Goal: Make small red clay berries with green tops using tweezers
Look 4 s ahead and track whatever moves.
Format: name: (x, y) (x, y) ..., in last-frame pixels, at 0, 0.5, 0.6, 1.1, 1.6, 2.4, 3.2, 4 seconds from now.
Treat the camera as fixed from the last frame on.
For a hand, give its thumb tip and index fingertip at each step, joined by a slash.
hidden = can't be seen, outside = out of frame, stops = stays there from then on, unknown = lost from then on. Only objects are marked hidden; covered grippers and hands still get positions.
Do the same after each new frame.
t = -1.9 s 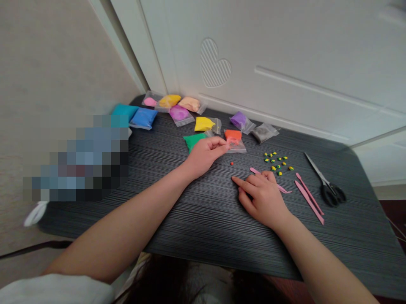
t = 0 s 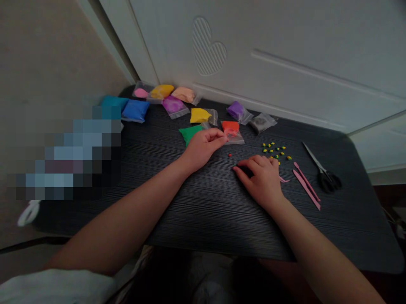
left hand: (228, 139)/(228, 144) (227, 138)/(227, 144) (227, 137)/(226, 143) (226, 136)/(227, 143) (226, 137)/(226, 143) (217, 141)/(220, 146) (224, 151)/(228, 148) (205, 143)/(205, 131)
right hand: (236, 169)/(238, 167) (236, 168)/(236, 168) (236, 169)/(236, 168) (237, 168)/(234, 167) (240, 177)/(235, 175) (262, 163)/(257, 157) (270, 161)/(266, 157) (282, 161)/(275, 158)

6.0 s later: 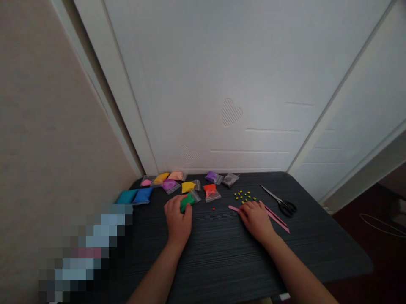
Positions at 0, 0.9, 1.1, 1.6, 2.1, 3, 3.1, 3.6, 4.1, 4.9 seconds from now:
pink curved tweezers: (239, 210) (241, 237) (242, 229) (234, 219) (244, 225) (250, 221) (246, 217) (248, 216) (246, 220) (247, 226)
left hand: (188, 203)/(188, 197) (192, 206)/(193, 199) (190, 205)/(192, 199) (201, 208)/(204, 204) (206, 209)/(208, 207) stops
right hand: (240, 210)/(239, 211) (238, 239)/(234, 227) (238, 233)/(234, 230) (229, 214)/(225, 216) (234, 212)/(231, 215) (226, 213)/(227, 219) (226, 212)/(228, 214) (227, 213)/(225, 206) (227, 213)/(223, 212) (228, 223)/(228, 218)

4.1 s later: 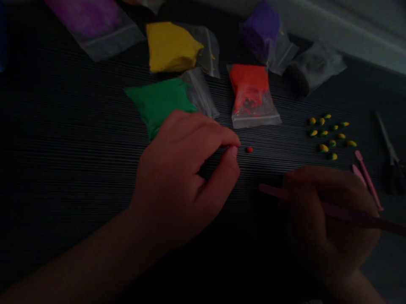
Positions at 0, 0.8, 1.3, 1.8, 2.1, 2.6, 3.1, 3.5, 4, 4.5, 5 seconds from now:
pink curved tweezers: (339, 213) (333, 220) (331, 223) (328, 230) (337, 217) (349, 187) (336, 195) (345, 204) (350, 215) (352, 212) (357, 208)
tiny green clay piece: hidden hidden hidden hidden hidden (318, 197) (304, 210) (280, 195) (273, 199) (271, 194) (271, 191)
left hand: (235, 152)/(238, 149) (232, 152)/(237, 153) (232, 153)/(237, 154) (235, 153)/(238, 154) (234, 152)/(238, 155) (262, 193)/(276, 198) (281, 207)/(282, 203) (275, 210)/(293, 190) (277, 210)/(296, 196) (276, 203)/(289, 196) (274, 201)/(284, 196)
right hand: (298, 185)/(288, 178) (286, 203)/(290, 193) (284, 205)/(288, 193) (281, 204)/(282, 195) (301, 200)/(303, 191) (357, 183)/(333, 191) (352, 188)/(332, 197) (347, 211)/(342, 204) (340, 223)/(333, 213) (337, 218)/(330, 209) (344, 211)/(335, 203)

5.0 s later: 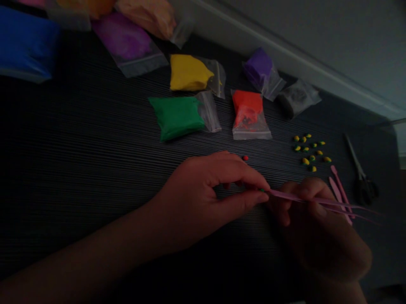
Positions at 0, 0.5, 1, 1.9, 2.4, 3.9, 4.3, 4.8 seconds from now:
pink curved tweezers: (322, 203) (349, 197) (324, 183) (366, 194) (303, 172) (288, 172) stops
left hand: (263, 197)/(271, 194) (261, 198)/(267, 193) (251, 197)/(261, 188) (247, 198)/(250, 197) (251, 188)/(258, 168) (253, 186)/(258, 171) (253, 184)/(253, 175) (259, 188)/(248, 184)
right hand: (314, 207)/(308, 200) (322, 189)/(306, 201) (318, 188)/(337, 162) (359, 189)/(337, 180) (294, 183)/(289, 168) stops

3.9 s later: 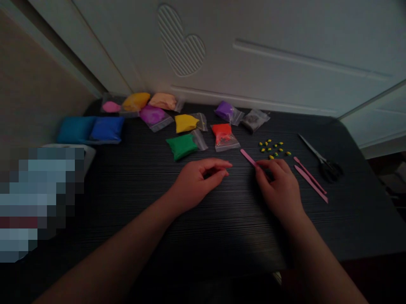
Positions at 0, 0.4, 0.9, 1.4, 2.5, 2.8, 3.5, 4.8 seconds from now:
left hand: (228, 174)/(232, 167) (228, 173)/(231, 170) (230, 173)/(227, 176) (231, 176)/(225, 175) (227, 172)/(229, 157) (230, 180)/(236, 163) (233, 182)/(240, 167) (218, 152)/(218, 152)
right hand: (259, 170)/(257, 164) (259, 169)/(256, 165) (260, 169)/(257, 164) (260, 170)/(256, 165) (260, 170)/(255, 165) (259, 170)/(256, 165) (259, 171)/(254, 165) (243, 186)/(235, 176)

